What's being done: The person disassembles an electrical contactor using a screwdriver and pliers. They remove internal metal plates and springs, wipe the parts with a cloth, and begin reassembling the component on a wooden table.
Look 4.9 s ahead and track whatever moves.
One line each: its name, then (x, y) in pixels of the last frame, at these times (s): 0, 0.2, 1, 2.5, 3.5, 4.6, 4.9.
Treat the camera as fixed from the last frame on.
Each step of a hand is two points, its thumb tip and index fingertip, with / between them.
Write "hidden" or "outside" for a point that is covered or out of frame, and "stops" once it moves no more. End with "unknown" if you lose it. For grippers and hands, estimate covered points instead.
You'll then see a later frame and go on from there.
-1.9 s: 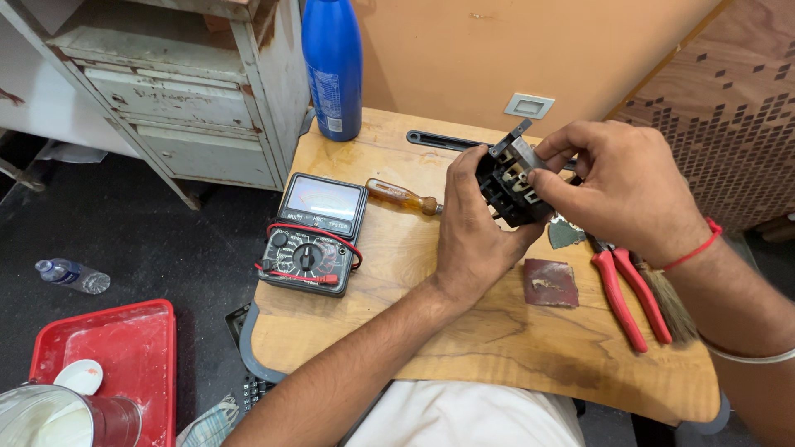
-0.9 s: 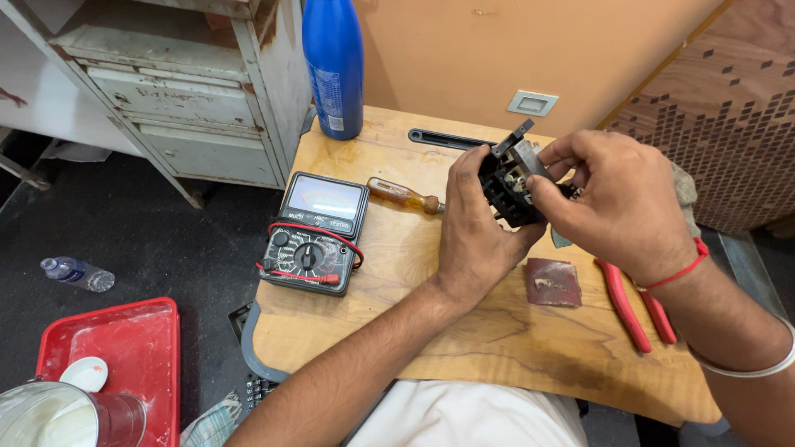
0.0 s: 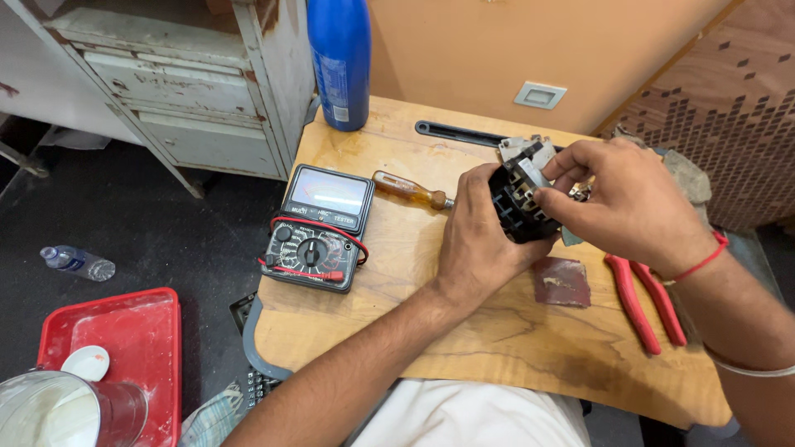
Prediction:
black contactor housing: (522, 201) (531, 199) (544, 201) stops
contact carrier with grey metal core: (530, 181) (539, 182) (541, 189) stops
left hand: (555, 236)/(497, 164) (557, 240)/(503, 165) (566, 247)/(512, 181) (560, 241)/(519, 173) stops
right hand: (545, 198)/(557, 180) (552, 200)/(561, 184) (553, 202)/(558, 185) (550, 211)/(542, 194) stops

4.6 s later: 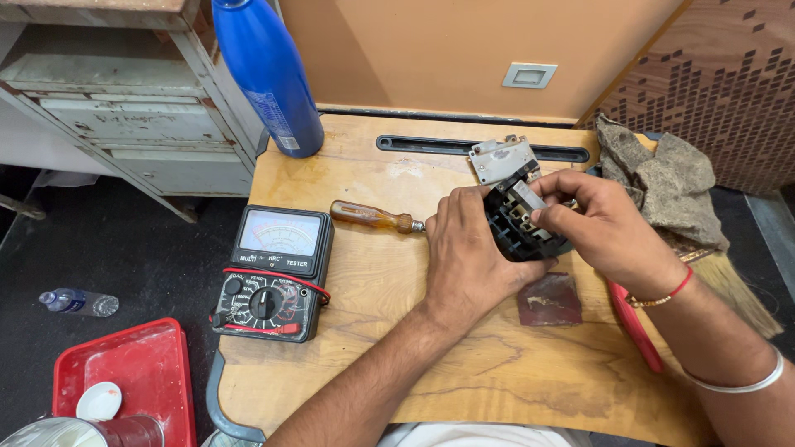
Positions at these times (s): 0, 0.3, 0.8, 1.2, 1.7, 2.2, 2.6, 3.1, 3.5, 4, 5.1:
black contactor housing: (522, 220) (522, 221) (529, 220) (532, 222) (531, 220) (529, 233) (529, 237) (531, 237) (532, 235) (527, 235) (520, 246)
contact carrier with grey metal core: (527, 202) (524, 202) (537, 206) (538, 211) (538, 213) (544, 226) (545, 229) (544, 228) (543, 225) (550, 232) (539, 247)
left hand: (548, 261)/(492, 189) (546, 258)/(493, 189) (544, 266)/(501, 189) (540, 270)/(499, 188) (536, 269)/(501, 185) (537, 284)/(532, 188) (537, 288)/(537, 187) (539, 289)/(535, 186) (550, 283)/(532, 199) (546, 282)/(530, 181) (531, 300)/(528, 207)
right hand: (540, 216)/(527, 204) (538, 217)/(524, 204) (548, 222)/(545, 196) (553, 229)/(553, 200) (556, 229)/(561, 202) (560, 234)/(550, 220) (557, 238)/(547, 228) (559, 240)/(545, 228) (564, 235)/(552, 227) (560, 247)/(540, 247) (552, 256)/(542, 254)

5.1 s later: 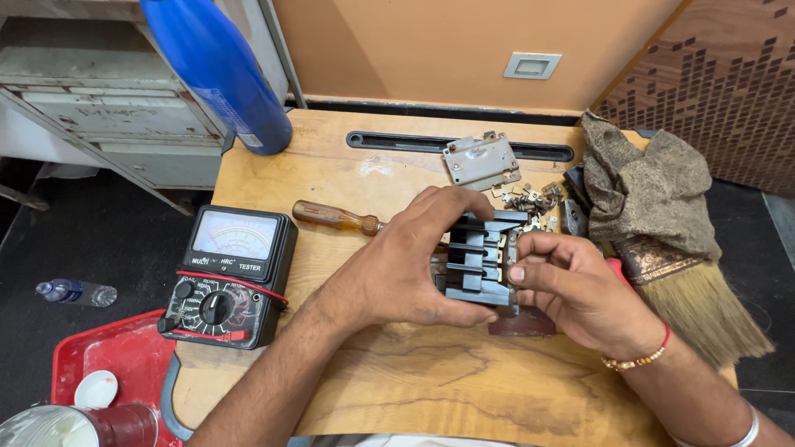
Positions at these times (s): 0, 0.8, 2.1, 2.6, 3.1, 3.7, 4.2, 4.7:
black contactor housing: (481, 258) (483, 262) (474, 274) (472, 275) (475, 268) (470, 270) (473, 272) (475, 278)
contact carrier with grey metal core: (507, 257) (504, 268) (501, 274) (501, 273) (503, 257) (495, 261) (500, 261) (496, 276)
left hand: (483, 320)/(485, 217) (473, 323)/(486, 252) (508, 256)/(497, 222) (499, 245)/(494, 222) (489, 277)/(493, 214) (465, 332)/(488, 213) (469, 345)/(491, 213) (478, 348)/(489, 220)
right hand: (519, 268)/(511, 264) (516, 274)/(506, 258) (515, 272)/(508, 262) (513, 269)/(511, 261) (514, 268)/(507, 262) (508, 279)/(502, 266) (516, 282)/(511, 266) (506, 253)/(499, 255)

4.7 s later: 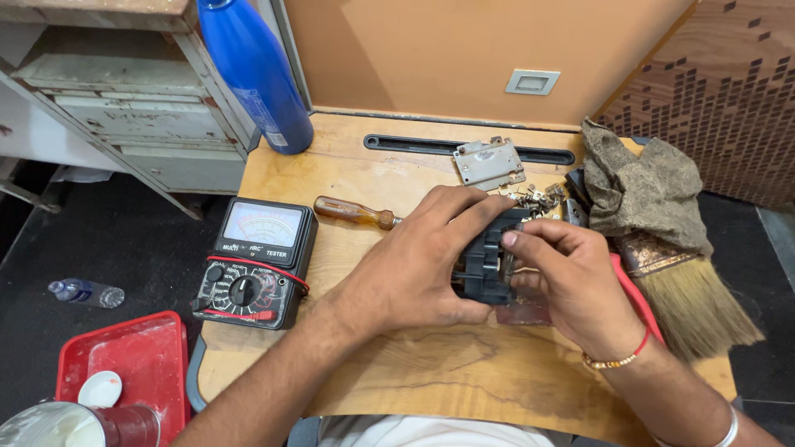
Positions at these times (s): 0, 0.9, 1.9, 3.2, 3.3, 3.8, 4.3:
black contactor housing: (489, 258) (493, 248) (531, 269) (479, 229) (480, 229) (483, 226) (474, 219)
contact carrier with grey metal core: (507, 261) hidden hidden (509, 212) (509, 212) (511, 215) (503, 197)
left hand: (493, 317)/(505, 201) (511, 306)/(466, 178) (538, 343)/(468, 210) (480, 279)/(457, 181) (480, 279)/(457, 181) (487, 278)/(456, 183) (485, 269)/(452, 176)
right hand: (516, 239)/(509, 242) (520, 222)/(494, 224) (595, 225)/(549, 202) (498, 205)/(523, 209) (496, 203)/(521, 207) (496, 209)/(525, 212) (490, 193)/(502, 195)

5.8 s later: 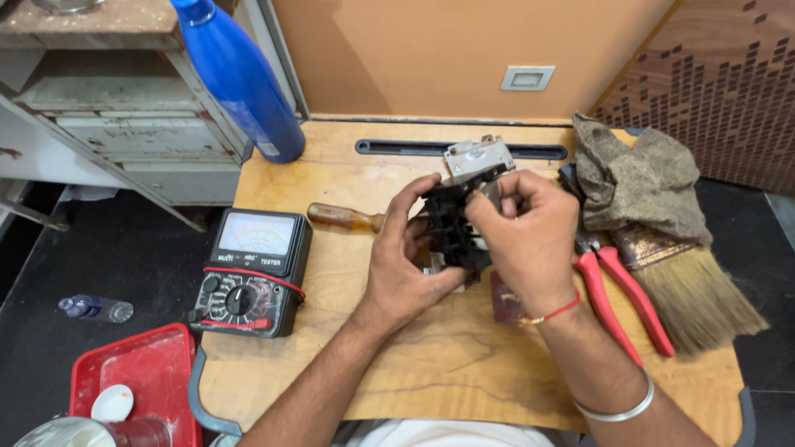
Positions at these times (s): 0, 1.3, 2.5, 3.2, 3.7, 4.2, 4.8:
black contactor housing: (462, 223) (459, 220) (479, 217) (484, 224) (486, 225) (484, 228) (482, 231)
contact carrier with grey metal core: (489, 199) (486, 207) (500, 217) (505, 233) (504, 233) hidden hidden
left hand: (469, 271)/(433, 177) (465, 266)/(431, 176) (464, 261)/(458, 168) (460, 270)/(465, 170) (464, 273)/(470, 170) (466, 274)/(469, 175) (472, 277)/(467, 180)
right hand: (476, 197)/(492, 210) (473, 203)/(491, 198) (502, 205)/(496, 222) (515, 215)/(508, 218) (509, 210)/(504, 217) (509, 214)/(506, 212) (507, 229)/(505, 220)

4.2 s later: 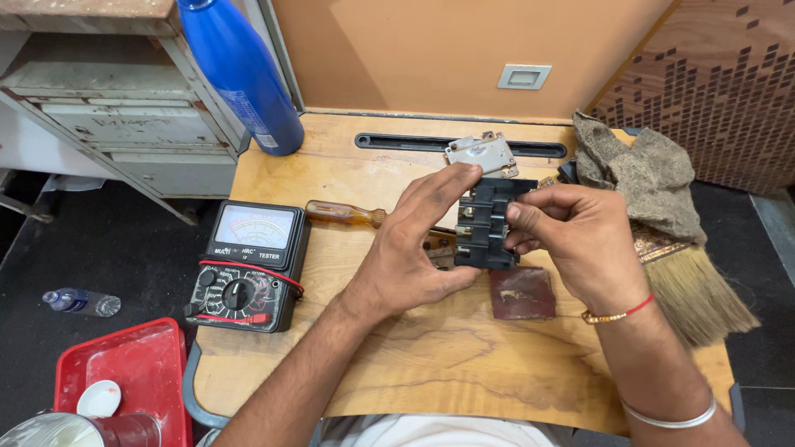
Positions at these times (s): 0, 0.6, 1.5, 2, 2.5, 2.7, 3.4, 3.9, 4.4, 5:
black contactor housing: (489, 223) (487, 227) (484, 222) (459, 205) (446, 224) (439, 264) (422, 249) (421, 212) (392, 179) (400, 179)
contact carrier with grey metal core: hidden hidden (481, 222) (455, 200) hidden hidden hidden hidden (390, 173) (397, 176)
small metal coil spring: hidden hidden hidden (490, 272) (490, 272) (490, 272) (490, 272) (490, 272) (491, 256) (493, 239)
left hand: (472, 270)/(478, 170) (477, 273)/(477, 174) (470, 293)/(443, 159) (449, 219)/(414, 167) (435, 239)/(426, 167) (435, 254)/(438, 187) (397, 246)/(431, 183) (418, 230)/(420, 167) (379, 182)/(358, 145) (388, 186)/(366, 151)
right hand: (514, 210)/(511, 208) (511, 225)/(510, 215) (499, 225)/(495, 188) (471, 206)/(486, 164) (541, 161)/(520, 153) (500, 211)/(478, 194) (490, 215)/(467, 191) (505, 173)/(495, 161) (524, 273)/(497, 263) (524, 247)/(511, 238)

